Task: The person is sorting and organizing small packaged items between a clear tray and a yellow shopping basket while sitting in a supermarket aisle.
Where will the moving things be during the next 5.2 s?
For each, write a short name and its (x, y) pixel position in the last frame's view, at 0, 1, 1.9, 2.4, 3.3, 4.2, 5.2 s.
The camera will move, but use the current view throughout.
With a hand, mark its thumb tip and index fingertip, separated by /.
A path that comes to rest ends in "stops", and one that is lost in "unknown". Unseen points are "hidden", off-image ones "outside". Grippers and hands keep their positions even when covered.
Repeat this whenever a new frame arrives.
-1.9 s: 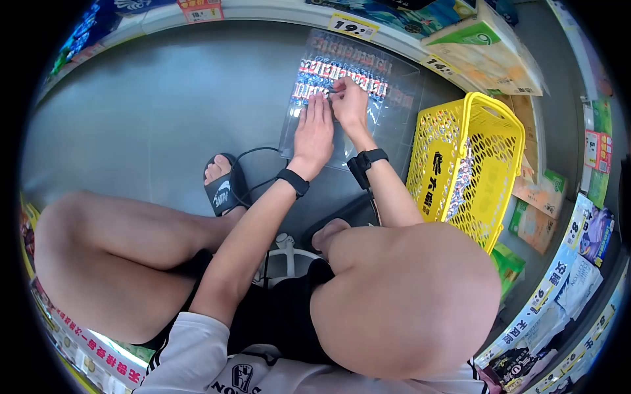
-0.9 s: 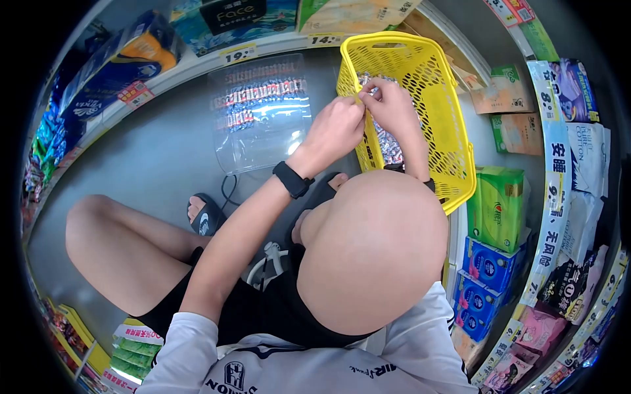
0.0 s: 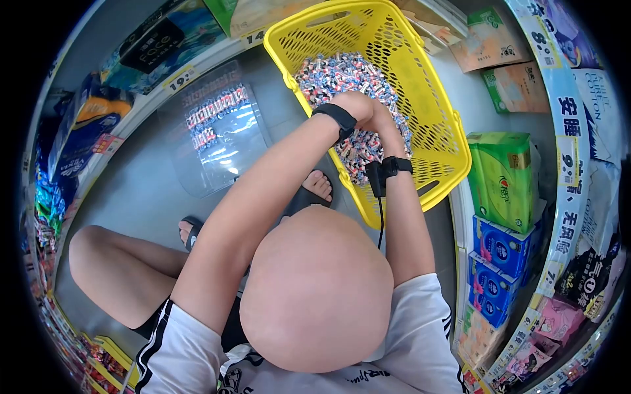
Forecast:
small blue, white and red wrapped candy: hidden hidden (325, 69) (239, 81) (206, 132) (211, 133) (211, 133)
left hand: (353, 115)/(357, 112) (347, 115)/(350, 114) (310, 85)/(310, 80) (238, 97)/(233, 87) (206, 140)/(198, 138) (217, 156)/(205, 136) (216, 156)/(199, 138)
right hand: (353, 127)/(357, 109) (349, 114)/(356, 114) (317, 72)/(326, 67) (239, 86)/(245, 72) (204, 134)/(209, 122) (214, 127)/(213, 120) (216, 131)/(218, 124)

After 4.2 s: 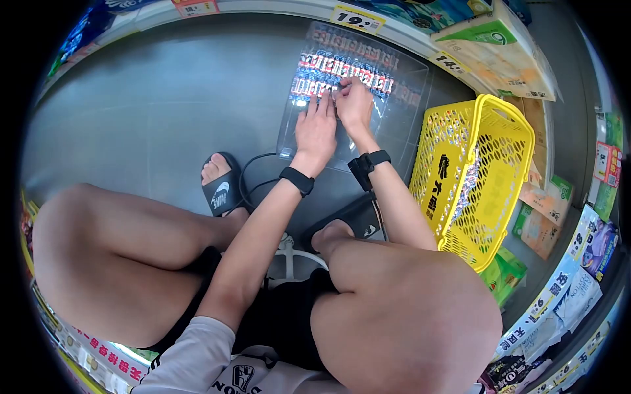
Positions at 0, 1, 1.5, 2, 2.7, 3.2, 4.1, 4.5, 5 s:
left hand: (324, 123)/(328, 94) (320, 121)/(319, 90) (319, 120)/(314, 88) (321, 122)/(320, 89) (322, 123)/(326, 91) stops
right hand: (339, 91)/(343, 84) (334, 95)/(341, 90) (334, 95)/(340, 91) stops

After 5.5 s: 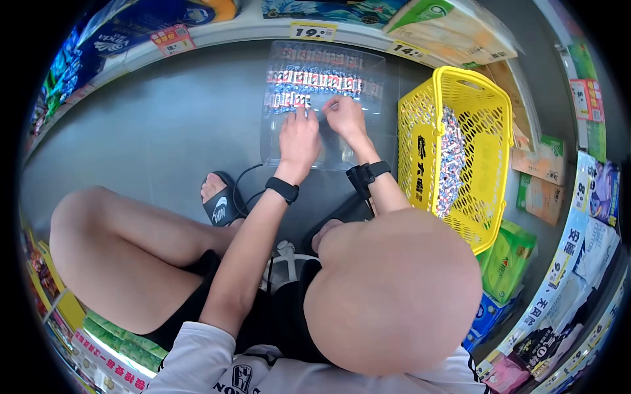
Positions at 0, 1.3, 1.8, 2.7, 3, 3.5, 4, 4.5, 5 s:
small blue, white and red wrapped candy: hidden hidden hidden hidden hidden hidden (477, 166) (461, 145) (384, 114)
left hand: (310, 129)/(309, 115) (479, 177)/(477, 175) (460, 172)/(456, 163) (451, 167)/(448, 160) (450, 167)/(448, 161) (454, 176)/(453, 173) (469, 173)/(470, 162) (460, 159)/(457, 136) (386, 127)/(378, 115)
right hand: (327, 106)/(327, 106) (475, 178)/(475, 172) (449, 175)/(452, 172) (444, 165)/(445, 171) (437, 162)/(441, 169) (456, 169)/(456, 176) (471, 162)/(464, 165) (463, 144)/(460, 140) (379, 115)/(388, 106)

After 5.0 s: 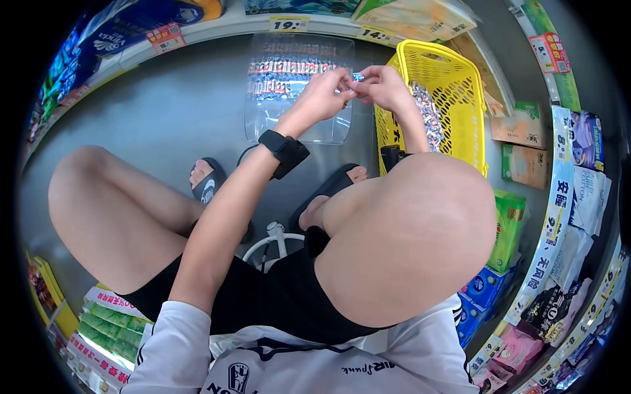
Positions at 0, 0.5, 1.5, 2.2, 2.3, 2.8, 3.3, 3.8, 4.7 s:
small blue, white and red wrapped candy: (354, 83) (313, 89) (294, 89) stops
left hand: (356, 92)/(348, 83) (314, 95)/(304, 92) (289, 108)/(285, 96) (290, 108)/(287, 95) (288, 109)/(286, 94) (283, 109)/(284, 94) (281, 112)/(282, 101) (325, 108)/(330, 112) (442, 125)/(444, 127)
right hand: (349, 83)/(358, 77) (307, 89)/(312, 83) (293, 86)/(299, 80) (292, 87)/(299, 84) (292, 87)/(298, 85) (293, 87)/(297, 86) (293, 88)/(298, 85) (334, 82)/(337, 80) (455, 112)/(452, 113)

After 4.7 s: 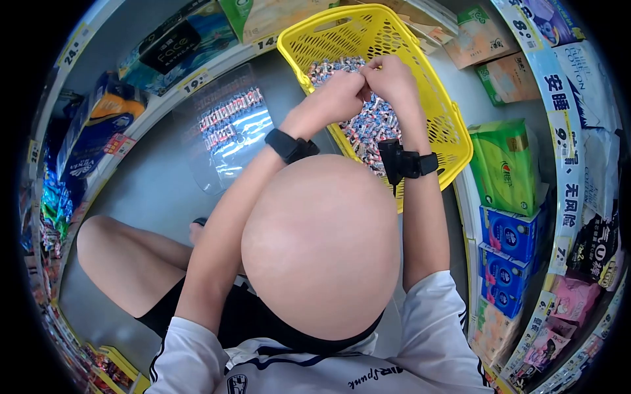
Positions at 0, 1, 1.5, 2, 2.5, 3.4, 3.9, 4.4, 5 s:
small blue, white and red wrapped candy: hidden hidden (374, 104) (376, 104) (381, 88) (233, 102) (213, 131) (219, 133) (240, 131)
left hand: (355, 92)/(362, 92) (370, 107)/(372, 107) (362, 106)/(363, 106) (361, 113)/(358, 108) (378, 101)/(368, 89) (234, 110)/(227, 113) (216, 138)/(210, 141) (213, 140)/(206, 136) (238, 152)/(235, 145)
right hand: (366, 69)/(368, 71) (376, 116)/(379, 113) (361, 112)/(372, 116) (362, 109)/(368, 114) (372, 91)/(373, 92) (230, 106)/(226, 98) (206, 138)/(205, 134) (215, 128)/(214, 125) (238, 121)/(236, 120)

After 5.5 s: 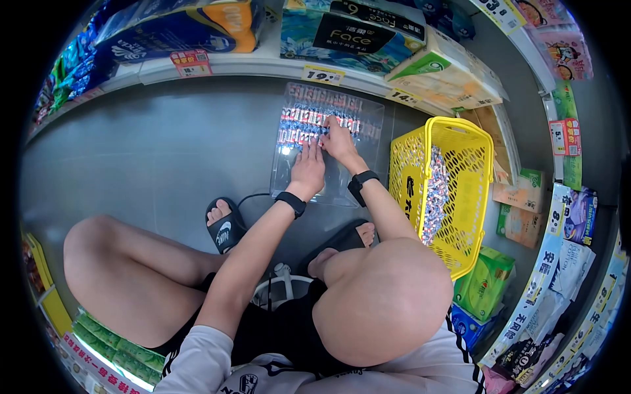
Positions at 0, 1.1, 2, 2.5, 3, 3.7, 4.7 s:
small blue, white and red wrapped candy: hidden hidden hidden hidden hidden (442, 191) (446, 164)
left hand: (316, 169)/(316, 142) (320, 167)/(321, 153) (421, 186)/(422, 180) (446, 191)/(448, 190) (437, 193)/(438, 191) (430, 200)/(434, 191) (443, 171)/(444, 159)
right hand: (325, 134)/(327, 122) (339, 144)/(337, 135) (439, 195)/(439, 188) (436, 204)/(438, 195) (430, 196)/(437, 180) (433, 189)/(435, 186) (444, 167)/(447, 158)

